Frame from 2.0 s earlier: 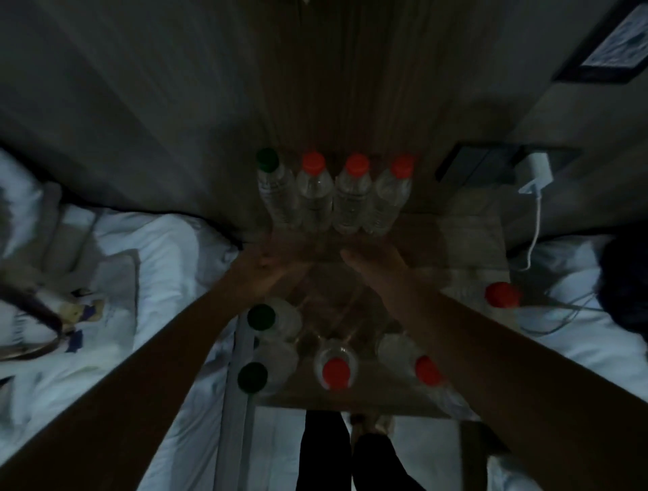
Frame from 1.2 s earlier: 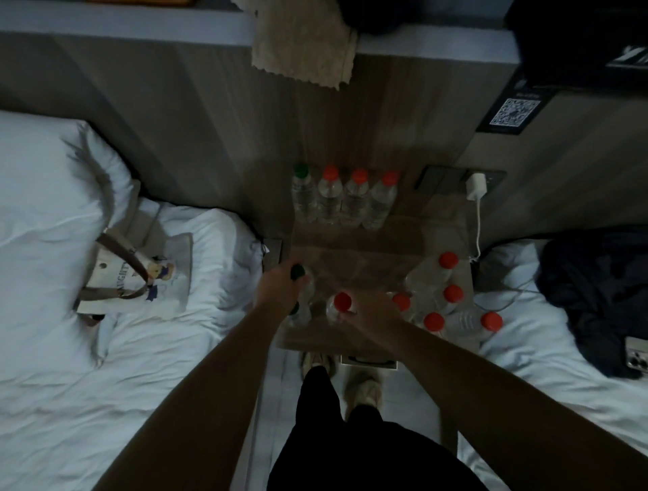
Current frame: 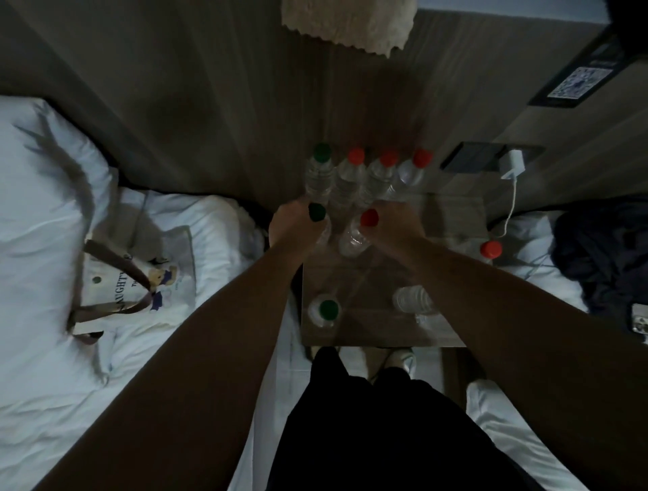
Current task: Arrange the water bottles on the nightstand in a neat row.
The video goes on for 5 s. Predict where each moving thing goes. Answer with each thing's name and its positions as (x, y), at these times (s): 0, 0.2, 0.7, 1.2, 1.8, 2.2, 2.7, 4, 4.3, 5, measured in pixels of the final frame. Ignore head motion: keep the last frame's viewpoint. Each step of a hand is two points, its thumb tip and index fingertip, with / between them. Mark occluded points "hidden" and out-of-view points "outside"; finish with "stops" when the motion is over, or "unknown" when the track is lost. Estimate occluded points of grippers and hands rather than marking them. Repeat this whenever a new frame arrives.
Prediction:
green-capped clear water bottle: (319, 223) (318, 210) (324, 199) (321, 199) (319, 204) stops
red-capped clear water bottle: (358, 232) (352, 215) (349, 204) stops
red-capped clear water bottle: (413, 300) (413, 300) (413, 300) (413, 300) (413, 300) (413, 300) (411, 293) (392, 260) (386, 236) (379, 205)
red-capped clear water bottle: (486, 253) (486, 253) (486, 253) (486, 253) (486, 253) (486, 253) (486, 262) (459, 251) (433, 237) (411, 201)
left hand: (324, 216)/(315, 218) (326, 199)/(316, 208) (325, 184)/(320, 189) (333, 191)/(320, 191) (392, 228)/(356, 224) (451, 264)/(423, 262) (464, 284)/(427, 276) (422, 254)/(400, 264) (408, 225)/(390, 227) (391, 192)/(390, 184)
right hand: (363, 224)/(371, 227) (359, 201)/(362, 207) (352, 187)/(356, 188) (348, 197)/(359, 177) (435, 235)/(437, 211) (489, 251)/(486, 234) (492, 261)/(486, 254) (462, 255)/(459, 232) (433, 237)/(437, 221) (412, 195)/(416, 185)

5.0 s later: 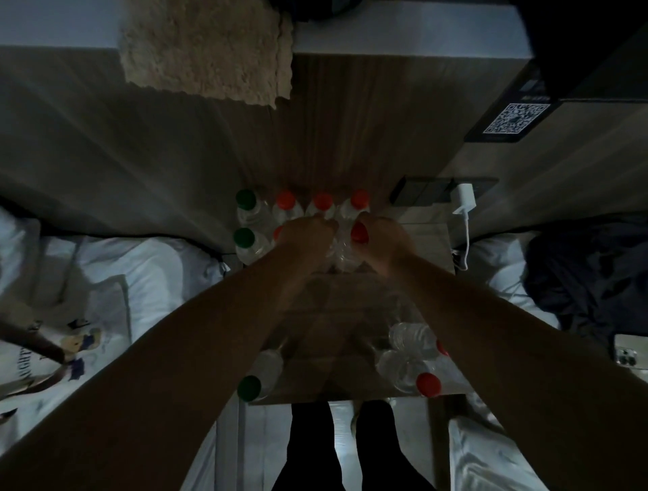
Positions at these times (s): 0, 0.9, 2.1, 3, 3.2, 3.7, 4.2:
green-capped clear water bottle: (261, 375) (261, 375) (261, 375) (266, 379) (262, 379) (262, 352) (255, 306)
red-capped clear water bottle: (408, 374) (408, 374) (408, 374) (401, 377) (397, 375) (335, 348) (309, 302)
right hand: (350, 241)/(356, 228) (309, 264)/(362, 256) (365, 342)/(375, 306) (424, 393)/(411, 365) (413, 393)/(406, 370) (342, 358)/(343, 345) (307, 309)/(308, 297)

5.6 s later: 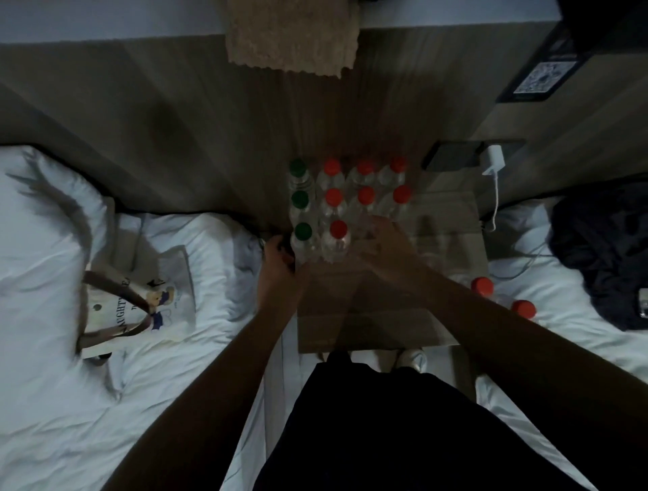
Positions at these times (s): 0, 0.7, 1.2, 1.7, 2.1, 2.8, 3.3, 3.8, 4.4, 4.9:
red-capped clear water bottle: (472, 288) (472, 288) (475, 292) (461, 298) (403, 292) (373, 243) (372, 237) (367, 237) stops
red-capped clear water bottle: (514, 310) (514, 310) (519, 315) (502, 313) (465, 302) (398, 246) (398, 234) stops
left hand: (316, 259)/(289, 240) (481, 299)/(464, 262) (494, 296)/(477, 271) (478, 302)/(464, 285) (423, 297)/(407, 282) (384, 238)/(380, 238) (382, 229)/(379, 227) (366, 273)/(361, 271) (359, 252)/(309, 249) (350, 253)/(303, 248)
right hand: (355, 249)/(361, 225) (541, 313)/(538, 295) (518, 322)/(511, 305) (507, 318)/(500, 303) (474, 303)/(486, 309) (394, 239)/(399, 244) (396, 228)/(399, 232) (388, 253)/(400, 235) (366, 258)/(409, 235) (360, 258)/(404, 234)

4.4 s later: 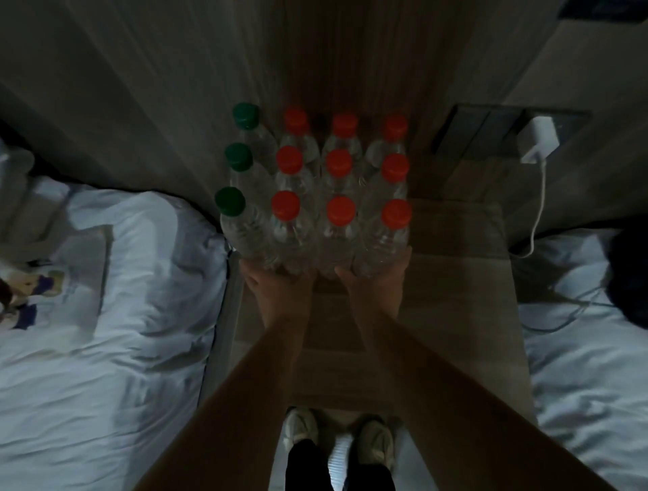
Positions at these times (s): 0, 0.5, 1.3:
left hand: (322, 252)/(257, 242) (315, 257)/(252, 242) (303, 263)/(246, 236)
right hand: (337, 266)/(405, 243) (329, 265)/(398, 240) (321, 264)/(394, 248)

